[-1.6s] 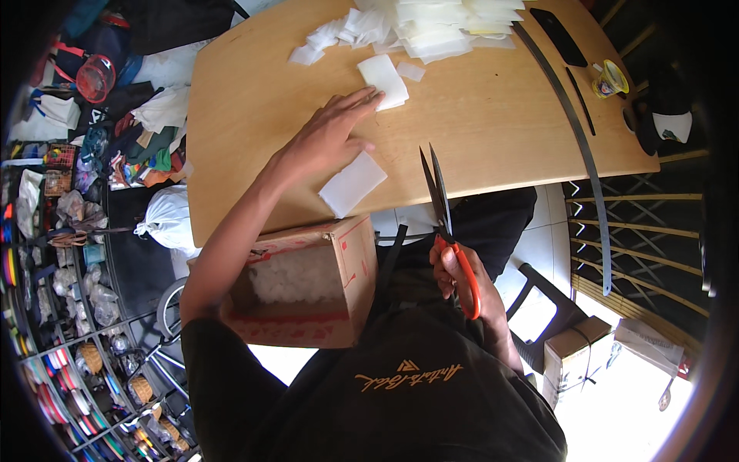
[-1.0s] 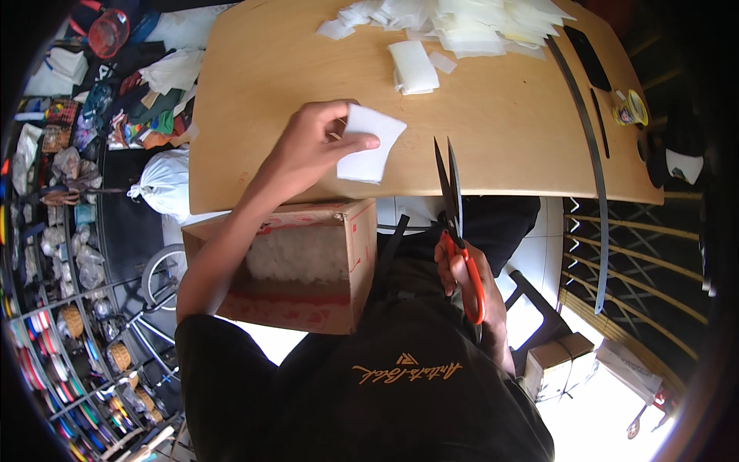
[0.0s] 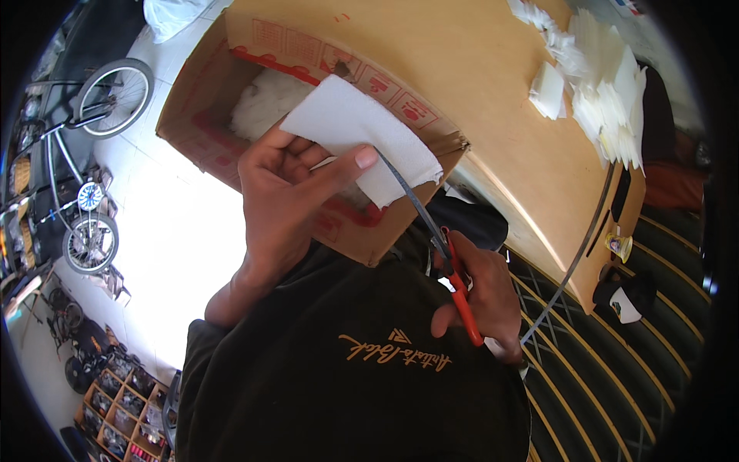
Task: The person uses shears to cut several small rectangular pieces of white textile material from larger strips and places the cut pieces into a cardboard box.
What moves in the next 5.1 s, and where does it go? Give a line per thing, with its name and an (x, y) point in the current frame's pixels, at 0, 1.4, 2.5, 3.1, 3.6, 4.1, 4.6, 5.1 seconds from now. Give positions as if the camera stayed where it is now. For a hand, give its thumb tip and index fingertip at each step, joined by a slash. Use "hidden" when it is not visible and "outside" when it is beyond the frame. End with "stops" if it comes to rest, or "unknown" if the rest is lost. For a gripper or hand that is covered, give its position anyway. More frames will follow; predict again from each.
orange-handled shears: (446, 252) (505, 209) (493, 176) (495, 229) (447, 225) (441, 228) (437, 221) (442, 233)
white textile piece: (364, 139) (517, 115) (488, 108) (471, 96) (350, 176) (355, 194) (341, 191) (327, 190)
left hand: (367, 161)/(346, 120) (513, 123)/(506, 109) (499, 114)/(478, 107) (497, 88)/(489, 83) (365, 163)/(359, 176) (372, 182)/(367, 188) (360, 187)/(357, 194) (339, 170)/(343, 183)
right hand: (418, 337)/(444, 254) (480, 240)/(500, 238) (483, 181)/(469, 199) (475, 294)/(478, 245) (430, 314)/(450, 244) (425, 313)/(450, 244) (444, 270)/(460, 249) (429, 319)/(452, 250)

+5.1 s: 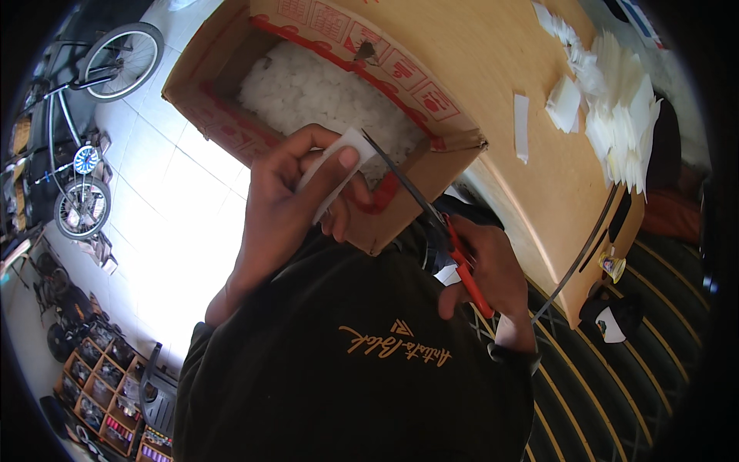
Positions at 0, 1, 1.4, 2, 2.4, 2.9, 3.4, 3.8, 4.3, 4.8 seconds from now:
orange-handled shears: (446, 229) (438, 225) (433, 214) (443, 221) (434, 209) (446, 230) (432, 219) (445, 230) (434, 215) (445, 229)
white textile piece: (337, 169) (350, 175) (352, 176) (349, 170) (353, 175) (350, 159) (353, 170) (346, 157) (357, 167) (357, 163)
left hand: (354, 149)/(354, 164) (373, 158)/(363, 170) (375, 163)/(370, 175) (364, 148)/(361, 155) (371, 156)/(363, 165) (366, 147)/(365, 155) (375, 155)/(371, 163) (366, 144)/(361, 148) (372, 159)/(362, 150) (363, 153)/(358, 138)
right hand: (424, 315)/(453, 247) (417, 312)/(455, 242) (429, 278)/(454, 237) (418, 307)/(449, 231) (418, 277)/(451, 227) (424, 312)/(453, 242) (416, 274)/(443, 228) (420, 310)/(452, 244) (412, 287)/(444, 228) (418, 307)/(453, 244)

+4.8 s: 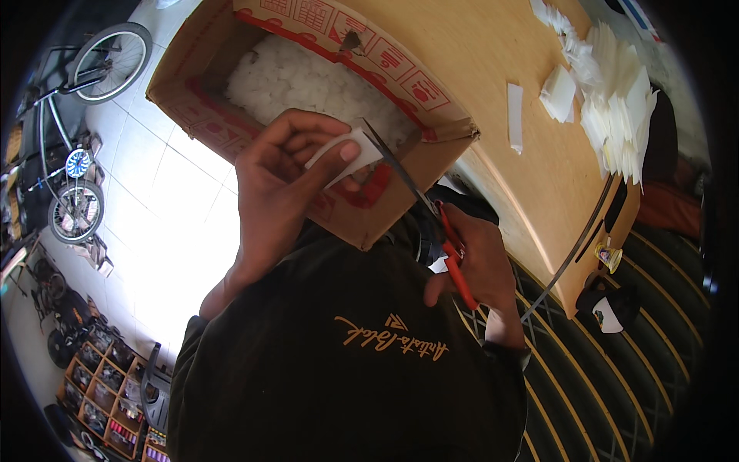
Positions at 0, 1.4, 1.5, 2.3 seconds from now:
orange-handled shears: (438, 222) (448, 218) (447, 219) (431, 199)
right hand: (412, 301)/(446, 237) (421, 290)/(451, 231) (420, 293)/(451, 231) (419, 256)/(439, 216)

